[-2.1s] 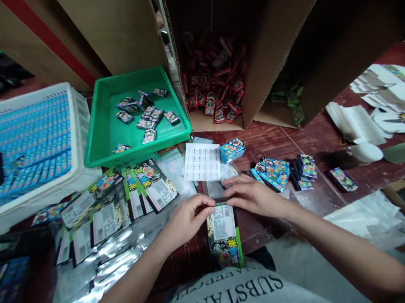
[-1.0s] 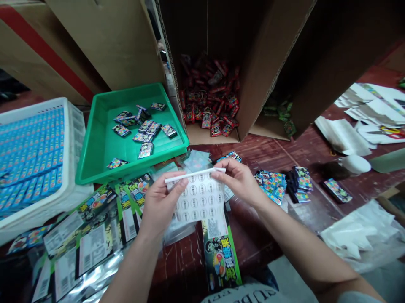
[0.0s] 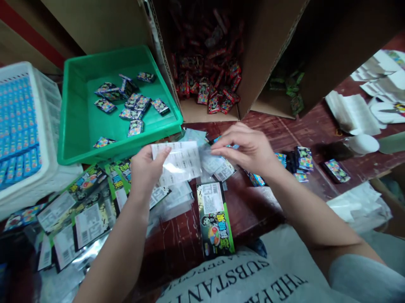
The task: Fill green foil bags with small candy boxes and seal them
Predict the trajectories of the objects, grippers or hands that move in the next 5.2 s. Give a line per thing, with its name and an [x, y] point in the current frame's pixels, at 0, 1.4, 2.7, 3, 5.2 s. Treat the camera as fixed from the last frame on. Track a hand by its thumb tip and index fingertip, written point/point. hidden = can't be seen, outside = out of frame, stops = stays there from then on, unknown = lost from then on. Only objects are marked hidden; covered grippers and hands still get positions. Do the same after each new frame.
green foil bag: [215, 219] hidden [260, 284] [263, 292] hidden
right hand: [213, 154]/[213, 155] [274, 223]/[277, 186] [259, 233]/[270, 187] [256, 226]/[264, 180] [142, 232]/[129, 224]

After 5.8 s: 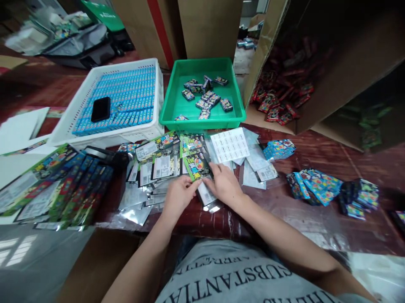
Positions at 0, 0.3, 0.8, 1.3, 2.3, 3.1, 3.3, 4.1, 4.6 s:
green foil bag: [201, 177] [207, 185] [249, 204] [252, 201] [254, 187] [254, 187] [254, 187] [252, 203] [270, 211]
dark purple candy box: hidden hidden hidden hidden hidden [299, 215] [300, 215] [289, 207] [309, 230]
blue candy box: hidden hidden hidden [293, 143] [279, 141] [318, 225] [318, 224] [283, 215] [295, 225]
left hand: [200, 182]/[195, 189] [202, 193]/[203, 190] [253, 206]/[249, 195] [245, 192]/[241, 191] unknown
right hand: [207, 178]/[211, 164] [216, 176]/[212, 163] [276, 186]/[267, 182] [266, 188]/[259, 189] [269, 139]/[291, 125] [302, 239]/[327, 201] [303, 241]/[320, 201] [283, 231]/[279, 202] [298, 247]/[294, 216]

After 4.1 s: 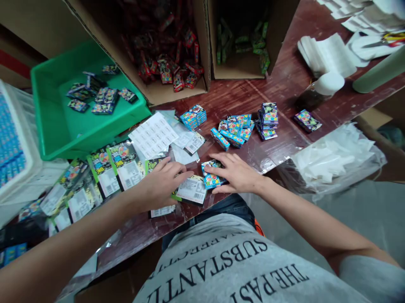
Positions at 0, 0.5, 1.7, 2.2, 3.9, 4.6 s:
green foil bag: [182, 187] [195, 186] [203, 188] [205, 188] [182, 193] [182, 193]
dark purple candy box: [214, 169] [233, 179] [236, 183] [229, 182] hidden hidden
blue candy box: [211, 179] [222, 182] [226, 187] hidden hidden hidden
left hand: [174, 198]/[192, 176] [192, 201]/[194, 171] [202, 201]/[200, 172] [204, 201]/[203, 173] [191, 81]/[177, 60] [229, 165]/[238, 152]
right hand: [214, 194]/[206, 169] [230, 198]/[218, 176] [230, 203]/[220, 174] [234, 199]/[223, 169] [239, 64]/[243, 59] [273, 161]/[261, 151]

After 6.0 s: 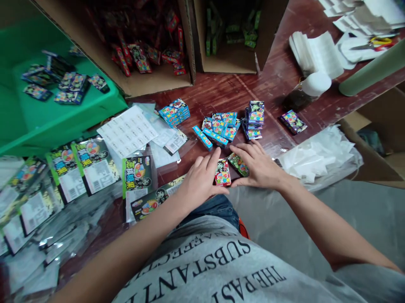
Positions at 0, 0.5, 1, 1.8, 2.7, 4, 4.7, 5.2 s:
white sticker sheet: [127, 132] [127, 132] [127, 132] [127, 132] [127, 132] [133, 142] [134, 147] [125, 147]
green foil bag: [158, 200] [179, 197] [182, 196] [170, 191] [131, 207] [111, 199] [110, 192] [110, 192]
red candy box: [222, 173] [214, 180] [203, 187] hidden hidden hidden hidden hidden
green candy box: [239, 164] [227, 175] [211, 185] [189, 181] hidden hidden hidden hidden
left hand: [226, 192]/[220, 150] [187, 209]/[181, 177] [187, 208]/[182, 178] [182, 201]/[164, 169] [116, 181]/[126, 173] [115, 176]/[117, 181] [86, 156]/[87, 147] [89, 128]/[91, 122]
right hand: [233, 190]/[229, 147] [221, 197]/[209, 164] [204, 209]/[193, 174] [196, 211]/[178, 172] [151, 172]/[149, 164] [113, 122]/[115, 126] [116, 129]/[122, 131] [105, 123]/[107, 124]

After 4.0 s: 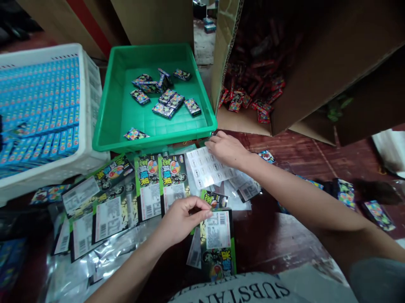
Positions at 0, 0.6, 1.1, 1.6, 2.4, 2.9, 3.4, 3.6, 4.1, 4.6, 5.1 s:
green foil bag: [217, 244] [215, 234] [215, 234] [215, 234] [221, 250] [222, 252] [224, 273] [214, 240] [273, 302] outside outside
left hand: [212, 212]/[209, 215] [199, 184]/[199, 174] [201, 154]/[192, 143] unknown
right hand: [210, 149]/[207, 151] [209, 155]/[211, 158] [213, 152]/[214, 154] [207, 155]/[199, 140] [237, 202]/[231, 179] [221, 214]/[209, 185] [231, 221]/[227, 191] [281, 232]/[305, 195] [278, 251]/[297, 212] [274, 259]/[294, 212] [273, 261]/[279, 202]

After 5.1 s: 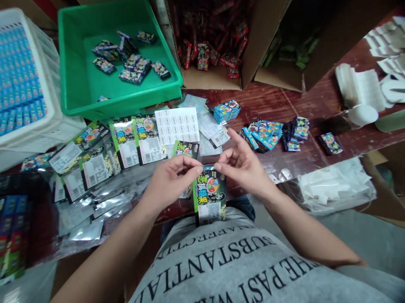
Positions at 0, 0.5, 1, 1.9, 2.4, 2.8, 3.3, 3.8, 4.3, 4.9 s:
green foil bag: [210, 196] [215, 195] [208, 201] outside outside outside outside outside hidden hidden
green foil bag: hidden hidden hidden [68, 177] [68, 177] [81, 185] [139, 205] [182, 181] [184, 160] [173, 176]
left hand: [203, 169]/[201, 170] [207, 176]/[208, 176] [207, 175]/[209, 176] outside outside [71, 186]/[76, 216] [142, 208]/[152, 203] [188, 177]/[189, 172] [170, 152]/[174, 158] [159, 166]/[154, 160]
right hand: [217, 166]/[228, 130] [235, 164]/[231, 140] [218, 175]/[217, 169] [65, 203]/[55, 176] [108, 192]/[91, 172] [118, 205]/[96, 209] [142, 189]/[136, 173] unknown

